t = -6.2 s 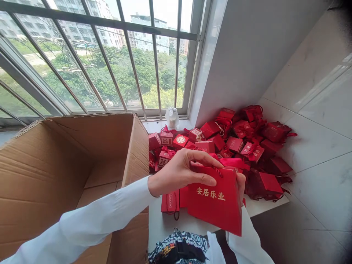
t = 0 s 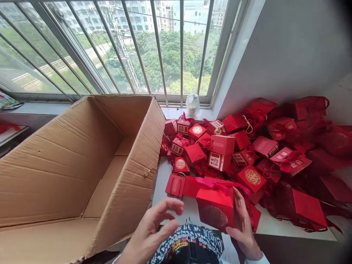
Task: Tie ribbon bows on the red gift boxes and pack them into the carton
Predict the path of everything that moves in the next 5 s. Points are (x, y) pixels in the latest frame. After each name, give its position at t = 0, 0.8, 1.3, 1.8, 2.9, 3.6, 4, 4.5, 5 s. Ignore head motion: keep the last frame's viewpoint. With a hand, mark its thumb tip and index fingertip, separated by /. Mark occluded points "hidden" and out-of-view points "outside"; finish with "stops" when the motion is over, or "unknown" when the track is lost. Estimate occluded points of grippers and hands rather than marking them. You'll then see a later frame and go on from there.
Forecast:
red gift box with ribbon bow and gold lettering: (216, 205) (213, 189) (194, 186) stops
left hand: (176, 224)/(181, 209) (203, 185)/(204, 184) (188, 184)/(188, 181) (188, 179)/(189, 180) (193, 186)/(195, 188) (190, 188)/(193, 190) (196, 189)/(197, 189) (193, 188)/(191, 184) (186, 180)/(186, 182)

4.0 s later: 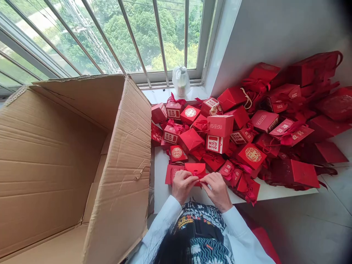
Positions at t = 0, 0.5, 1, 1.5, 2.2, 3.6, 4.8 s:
left hand: (197, 179)/(198, 178) (193, 179)/(191, 175) (185, 171)/(185, 173) (182, 169)/(181, 165) (188, 177)/(192, 178) (188, 175)/(186, 180) (193, 176)/(190, 170)
right hand: (202, 181)/(200, 183) (204, 181)/(204, 183) (205, 181)/(204, 182) (204, 181)/(203, 180) (207, 172)/(208, 175) (203, 178)/(204, 181) (204, 174)/(204, 177)

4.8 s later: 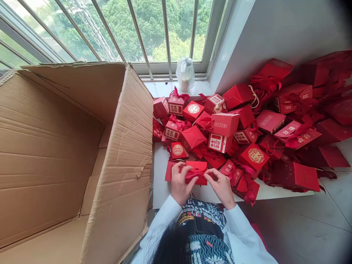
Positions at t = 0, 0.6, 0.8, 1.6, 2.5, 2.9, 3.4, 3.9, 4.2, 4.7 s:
left hand: (195, 175)/(192, 169) (191, 178)/(198, 177) (191, 178)/(198, 175) (189, 178)/(197, 174) (197, 172)/(194, 173) (197, 170)/(193, 173) (197, 170)/(197, 172) (196, 169)/(196, 173) (196, 169)/(196, 173) (196, 169)/(195, 176)
right hand: (206, 174)/(206, 177) (206, 166)/(208, 172) (206, 165)/(208, 171) (187, 167)/(186, 169) (193, 164)/(191, 163) (203, 180)/(204, 174) (206, 175)/(204, 179) (204, 177)/(205, 182) (205, 177)/(206, 182) (204, 181)/(204, 183)

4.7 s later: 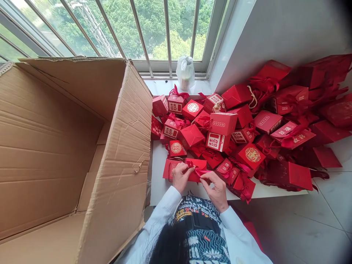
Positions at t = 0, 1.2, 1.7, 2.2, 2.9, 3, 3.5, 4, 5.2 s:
left hand: (194, 166)/(192, 173) (193, 165)/(194, 171) (194, 166)/(194, 172) (194, 166)/(195, 170) (192, 165)/(193, 170) (192, 165)/(193, 170) (192, 167)/(192, 167) (197, 170)/(192, 168) (197, 166)/(198, 167)
right hand: (201, 178)/(201, 180) (203, 173)/(204, 179) (201, 179)/(205, 185) (203, 180)/(206, 185) (200, 178)/(205, 184) (201, 178)/(205, 184) (202, 179)/(203, 178) (204, 180)/(204, 175) (206, 167)/(206, 166)

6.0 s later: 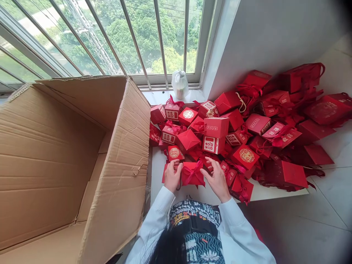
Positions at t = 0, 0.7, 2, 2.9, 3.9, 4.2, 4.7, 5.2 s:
red gift box with ribbon bow and gold lettering: (192, 174) (191, 173) (190, 174) (38, 214) (75, 232) (73, 229) outside outside
right hand: (203, 168)/(204, 160) (198, 169)/(195, 168) (193, 187)/(191, 160) (43, 211)/outside (114, 256)/(72, 145) (115, 237)/(76, 167) unknown

